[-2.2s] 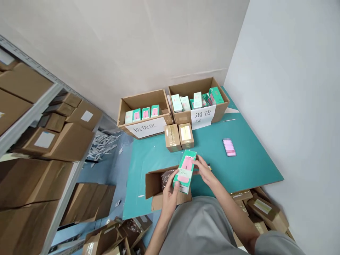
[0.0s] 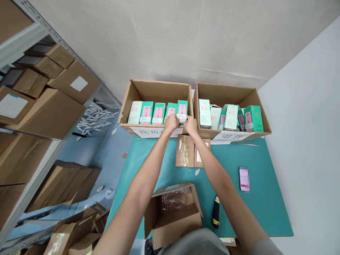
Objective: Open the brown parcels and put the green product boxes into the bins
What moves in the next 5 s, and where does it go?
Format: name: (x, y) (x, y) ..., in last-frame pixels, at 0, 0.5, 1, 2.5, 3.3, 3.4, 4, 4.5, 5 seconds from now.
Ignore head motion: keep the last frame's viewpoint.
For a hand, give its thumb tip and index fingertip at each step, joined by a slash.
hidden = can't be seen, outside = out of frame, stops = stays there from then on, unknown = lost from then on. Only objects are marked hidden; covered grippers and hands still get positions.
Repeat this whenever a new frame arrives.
green product box with pink mouse picture: (182, 111) (182, 112) (184, 118) stops
open cardboard box with plastic wrap: (174, 212) (174, 212) (174, 212) outside outside stops
left hand: (178, 119)/(178, 121) (178, 122)/(178, 123) (173, 126)/(175, 120) unknown
right hand: (186, 122)/(183, 118) (185, 124)/(182, 120) (191, 129)/(186, 122) outside outside outside outside (206, 197)/(203, 192) (195, 162)/(204, 156)

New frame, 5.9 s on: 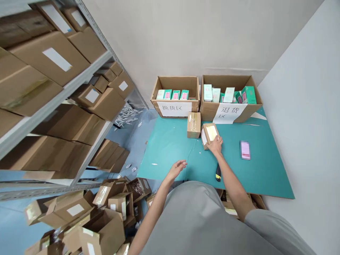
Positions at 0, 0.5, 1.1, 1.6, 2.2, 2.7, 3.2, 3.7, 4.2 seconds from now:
small brown parcel with yellow-taped label: (210, 135) (191, 163) (190, 160) (189, 159) (189, 163) (188, 161) (188, 161) (187, 164) (186, 161)
left hand: (187, 163)/(187, 162) (181, 169)/(175, 161) (182, 173)/(181, 170) (179, 168)/(179, 167) (175, 169)/(175, 166) (176, 172)/(174, 165) (177, 171)/(176, 166) (173, 172)/(175, 173) (175, 172)/(174, 170)
right hand: (206, 144)/(216, 136) (203, 172)/(197, 156) (202, 162)/(202, 158) (201, 161)/(200, 162) (203, 161)/(201, 157) (202, 162)/(200, 159) (199, 165)/(198, 161) stops

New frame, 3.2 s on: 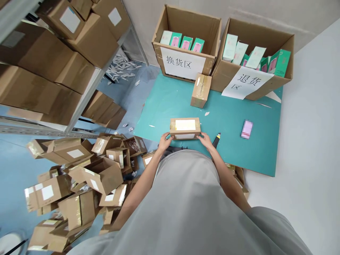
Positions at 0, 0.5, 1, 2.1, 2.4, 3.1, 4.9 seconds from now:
small brown parcel with yellow-taped label: (185, 129) (184, 132) (184, 128) (183, 131) (183, 131) (185, 131) (201, 128)
left hand: (173, 136)/(173, 132) (169, 137)/(171, 138) (171, 136)/(170, 135) (171, 135)/(170, 131) (168, 136)/(169, 132) (173, 132)/(172, 134) (208, 139)/(208, 131)
right hand: (196, 135)/(195, 131) (198, 134)/(196, 135) (197, 134)/(196, 133) (196, 132)/(195, 132) (197, 135)/(196, 133) (196, 131)/(197, 133) (210, 130)/(208, 135)

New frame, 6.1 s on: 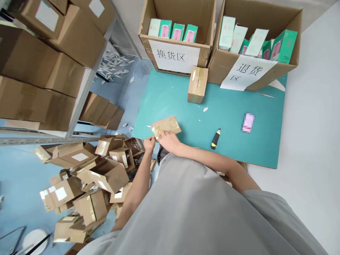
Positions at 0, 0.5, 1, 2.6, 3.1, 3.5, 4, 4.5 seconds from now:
small brown parcel with yellow-taped label: (166, 128) (185, 124) (186, 133) (183, 134) (183, 134) (183, 134) (189, 131) (191, 136)
small brown parcel with taped seam: (198, 84) (198, 84) (198, 84) (195, 85) (204, 89) (207, 81) stops
right hand: (162, 138)/(160, 137) (199, 126)/(197, 126) (200, 144)/(199, 144) (197, 96)/(196, 101) (186, 92)/(187, 95) (202, 115)/(204, 117) (205, 131)/(200, 132) (214, 136)/(221, 134)

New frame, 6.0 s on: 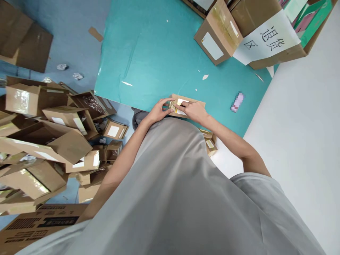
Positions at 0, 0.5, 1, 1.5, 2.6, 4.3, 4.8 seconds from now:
small brown parcel with yellow-taped label: (187, 107) (187, 107) (185, 109) (174, 105) (196, 102) stops
yellow and black utility knife: (184, 104) (208, 111) (217, 119) (203, 117) (216, 97) (193, 116) (194, 116)
left hand: (174, 110)/(174, 100) (174, 108)/(173, 99) (174, 108)/(172, 100) (157, 102)/(155, 95) (186, 100)/(183, 97) stops
right hand: (184, 109)/(174, 105) (200, 112)/(197, 113) (214, 119)/(204, 115) (200, 108)/(200, 111) (204, 104)/(205, 94) (188, 120)/(187, 113) (196, 119)/(192, 109)

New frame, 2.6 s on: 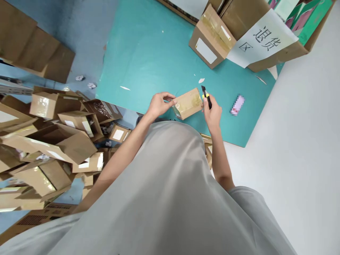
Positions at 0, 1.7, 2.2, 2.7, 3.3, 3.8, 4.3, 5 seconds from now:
yellow and black utility knife: (207, 98) (183, 117) (183, 116) (180, 110) (181, 118) (204, 106) (203, 109) (204, 109)
left hand: (177, 102)/(175, 99) (177, 102)/(176, 100) (176, 102)/(175, 99) (176, 103)/(175, 99) (175, 101)/(175, 99) (175, 107)/(174, 99) (178, 104)/(179, 95) (197, 115)/(204, 105)
right hand: (194, 105)/(197, 95) (178, 122)/(179, 115) (186, 121)/(183, 111) (183, 114)/(180, 108) (186, 123)/(184, 121) (204, 106)/(202, 105) (203, 110)/(201, 108) (204, 110)/(203, 105)

